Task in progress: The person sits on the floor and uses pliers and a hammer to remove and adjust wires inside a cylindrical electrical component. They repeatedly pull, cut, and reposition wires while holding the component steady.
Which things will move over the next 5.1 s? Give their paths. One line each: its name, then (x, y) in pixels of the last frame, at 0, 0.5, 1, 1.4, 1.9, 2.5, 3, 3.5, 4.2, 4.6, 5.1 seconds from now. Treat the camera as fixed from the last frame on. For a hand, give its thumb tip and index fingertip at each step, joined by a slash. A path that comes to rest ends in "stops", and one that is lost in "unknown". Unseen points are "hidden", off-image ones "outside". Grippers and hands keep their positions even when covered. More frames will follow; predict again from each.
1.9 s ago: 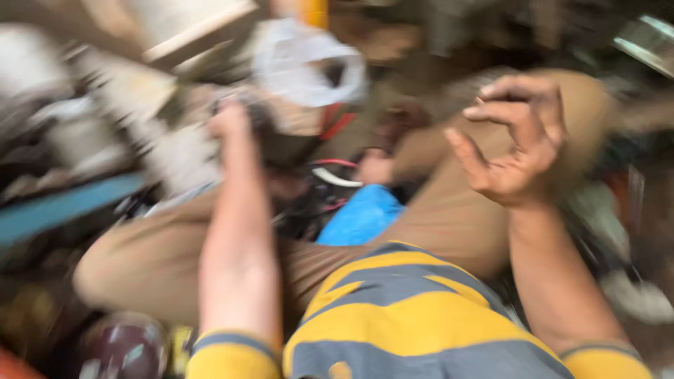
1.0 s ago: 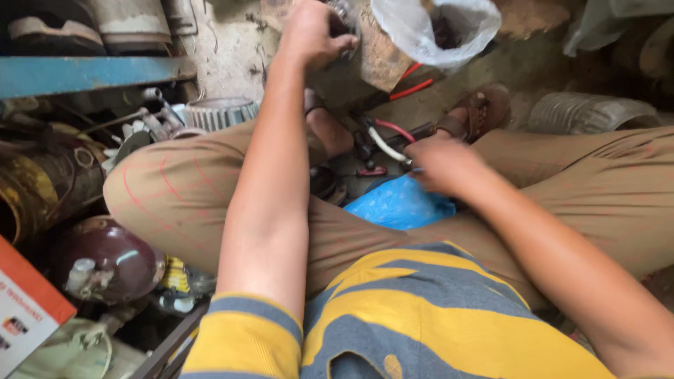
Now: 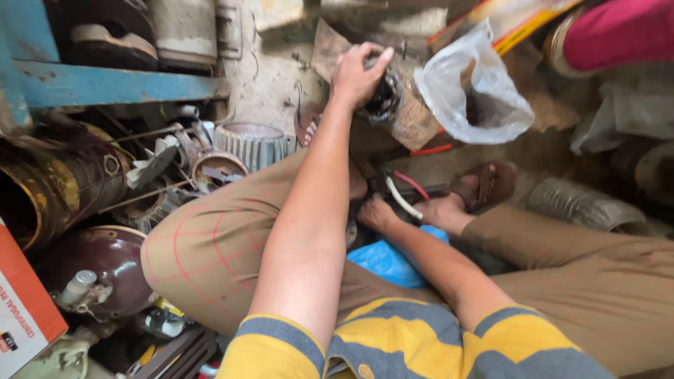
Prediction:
cylindrical motor stator: (379, 95) (379, 97) (378, 97) (378, 98) (379, 101) (378, 101) (375, 88) (365, 86) (373, 98) stops
red-handled screwdriver: (392, 206) (402, 197) (391, 144) (393, 140) (379, 142) (393, 139) (432, 167) (455, 159) stops
pliers with red and white handles: (400, 187) (400, 187) (400, 187) (400, 187) (400, 187) (400, 187) (400, 187) (384, 184) (393, 162) (390, 152) (387, 148)
left hand: (393, 53)/(382, 53) (389, 52)/(378, 54) (385, 51)/(377, 52) (385, 53)/(378, 54) (380, 60)/(373, 63) (385, 46)/(369, 44) (397, 107)/(353, 49) (371, 99)/(351, 58) (364, 49)/(358, 62) (365, 53)/(359, 63) (363, 59)/(357, 70)
right hand: (353, 211)/(360, 212) (400, 198)/(412, 202) (392, 152)/(386, 164) (393, 147)/(390, 160) (369, 148)/(374, 154) (379, 139)/(392, 131) (433, 175)/(439, 166) (381, 190)/(385, 179) (393, 200)/(376, 164) (392, 192)/(381, 161) (385, 179)/(389, 147)

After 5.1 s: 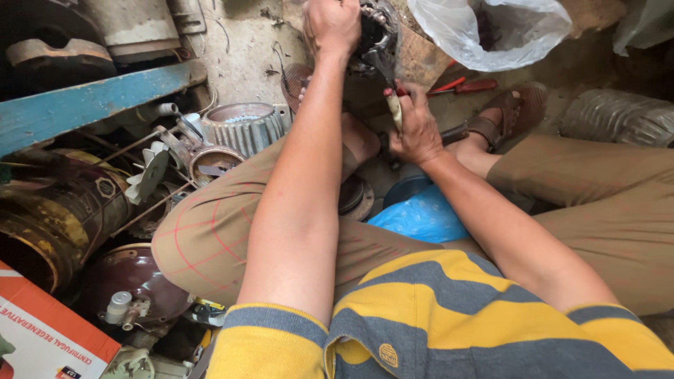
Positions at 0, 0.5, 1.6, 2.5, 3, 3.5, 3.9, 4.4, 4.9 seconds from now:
cylindrical motor stator: (371, 38) (368, 39) (368, 40) (359, 27) (348, 22) (354, 22) (358, 15) (356, 9) (354, 9)
pliers with red and white handles: (392, 93) (414, 78) (383, 109) (380, 100) (378, 124) (390, 129) (384, 124) (392, 123) (394, 133)
left hand: outside/(340, 2) outside outside/(331, 10) outside (362, 30)/(333, 22) outside outside outside outside
right hand: (395, 126)/(394, 89) (422, 114)/(415, 87) (390, 155)/(373, 121) (370, 130)/(375, 106) (351, 129)/(340, 105) (370, 114)/(353, 92) (358, 113)/(353, 101) (369, 103)/(370, 71) (375, 117)/(361, 93)

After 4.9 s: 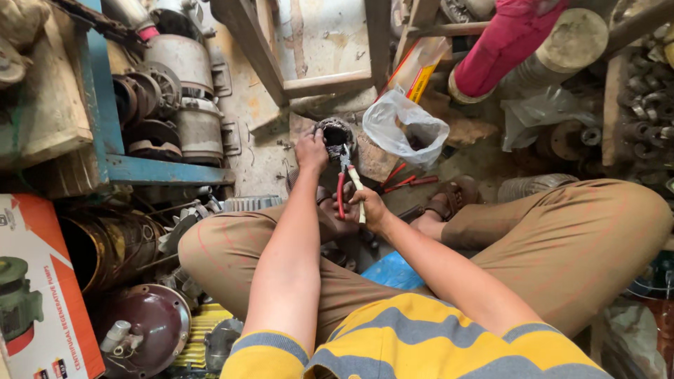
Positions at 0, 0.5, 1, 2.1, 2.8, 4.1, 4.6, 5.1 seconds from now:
pliers with red and white handles: (349, 181) (345, 184) (347, 186) (372, 168) (369, 200) stops
bundle of dark wire: hidden hidden hidden (300, 102) (320, 86) (329, 123) (330, 120) (340, 133)
left hand: (320, 121)/(323, 132) (319, 129)/(318, 132) (312, 125)/(313, 134) (292, 96)/(301, 106) (276, 72)/(297, 86) (273, 78)/(304, 110) (287, 81)/(304, 95) (310, 75)/(327, 109)
right hand: (350, 198)/(340, 184) (342, 206)/(340, 194) (347, 208)/(335, 196) (366, 195)/(369, 174) (363, 192)/(374, 168) (356, 160)/(360, 141) (348, 156)/(382, 120) (341, 171)/(341, 149)

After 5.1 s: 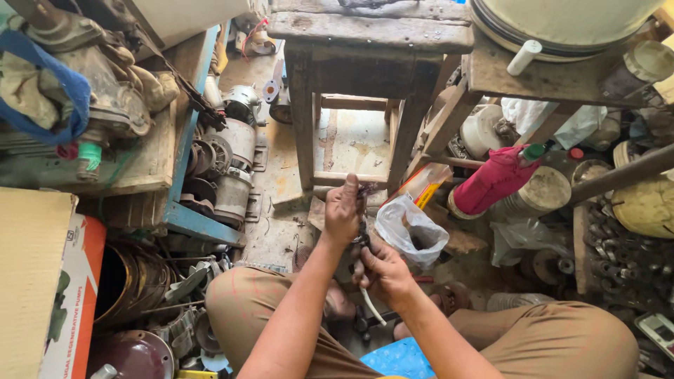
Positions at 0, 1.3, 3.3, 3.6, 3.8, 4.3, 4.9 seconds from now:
cylindrical motor stator: (352, 230) (352, 230) (352, 230) (352, 230) (354, 230) (340, 260) (345, 244)
red-handled screwdriver: (419, 281) (419, 281) (419, 281) (419, 281) (414, 280) (399, 275) (382, 270)
bundle of dark wire: (362, 226) (438, 275) hidden hidden hidden hidden hidden
left hand: (350, 178)/(355, 206) (445, 291)/(429, 279) unknown
right hand: (356, 259)/(359, 240) (447, 278)/(440, 268) (437, 187)/(442, 182) (386, 297)/(389, 288) (386, 321)/(395, 314) (406, 281)/(405, 271) (385, 282)/(383, 270)

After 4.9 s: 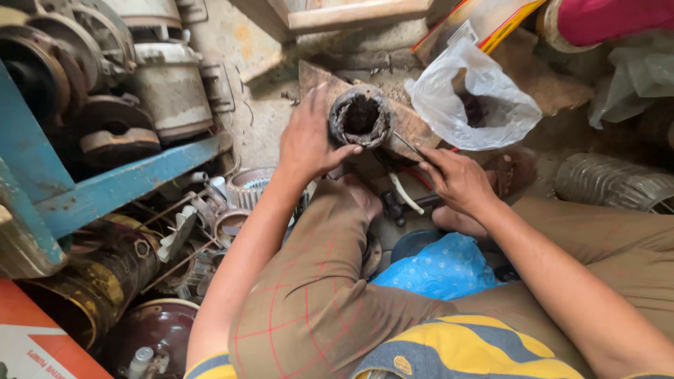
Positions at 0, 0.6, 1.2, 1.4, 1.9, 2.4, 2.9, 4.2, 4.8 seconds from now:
cylindrical motor stator: (360, 118) (373, 120) (375, 123) (372, 119) (372, 125) (371, 118) (358, 111) (367, 122) (370, 118)
red-handled screwdriver: (417, 152) (407, 142) (407, 143) (402, 149) (382, 161) (378, 164) (405, 164) (403, 148) (388, 119)
left hand: (360, 149)/(321, 87) (394, 153)/(373, 88) (393, 146)/(371, 110) (386, 128)/(371, 91) (376, 99)/(381, 89) (372, 95)/(378, 87) (346, 86)/(345, 76) (371, 107)/(359, 85) (348, 94)/(343, 87)
right hand: (423, 166)/(419, 148) (423, 159)/(416, 142) (404, 152)/(405, 147) (405, 152)/(409, 166) (374, 159)/(378, 182) (366, 155)/(376, 173) (401, 170)/(407, 165) (414, 163)/(411, 143) (418, 146)/(409, 129)

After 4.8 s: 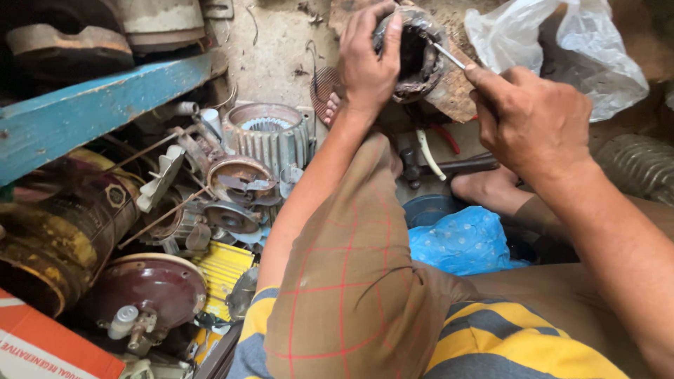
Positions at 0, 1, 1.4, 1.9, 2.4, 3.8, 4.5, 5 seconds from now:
red-handled screwdriver: (457, 62) (457, 41) (468, 31) (451, 52) hidden (477, 37) (459, 84) (483, 161)
left hand: (395, 17)/(389, 5) (399, 9)/(391, 3) (400, 11)/(392, 3) (411, 17)/(405, 6) (407, 17)/(400, 8) (406, 19)/outside (413, 20)/(409, 3) (405, 20)/(403, 7)
right hand: (480, 104)/(474, 79) (483, 70)/(486, 64) (482, 23)/(476, 18) (468, 102)/(462, 55) (478, 67)/(476, 46) (476, 50)/(499, 17) (459, 109)/(452, 89) (502, 179)/(493, 156)

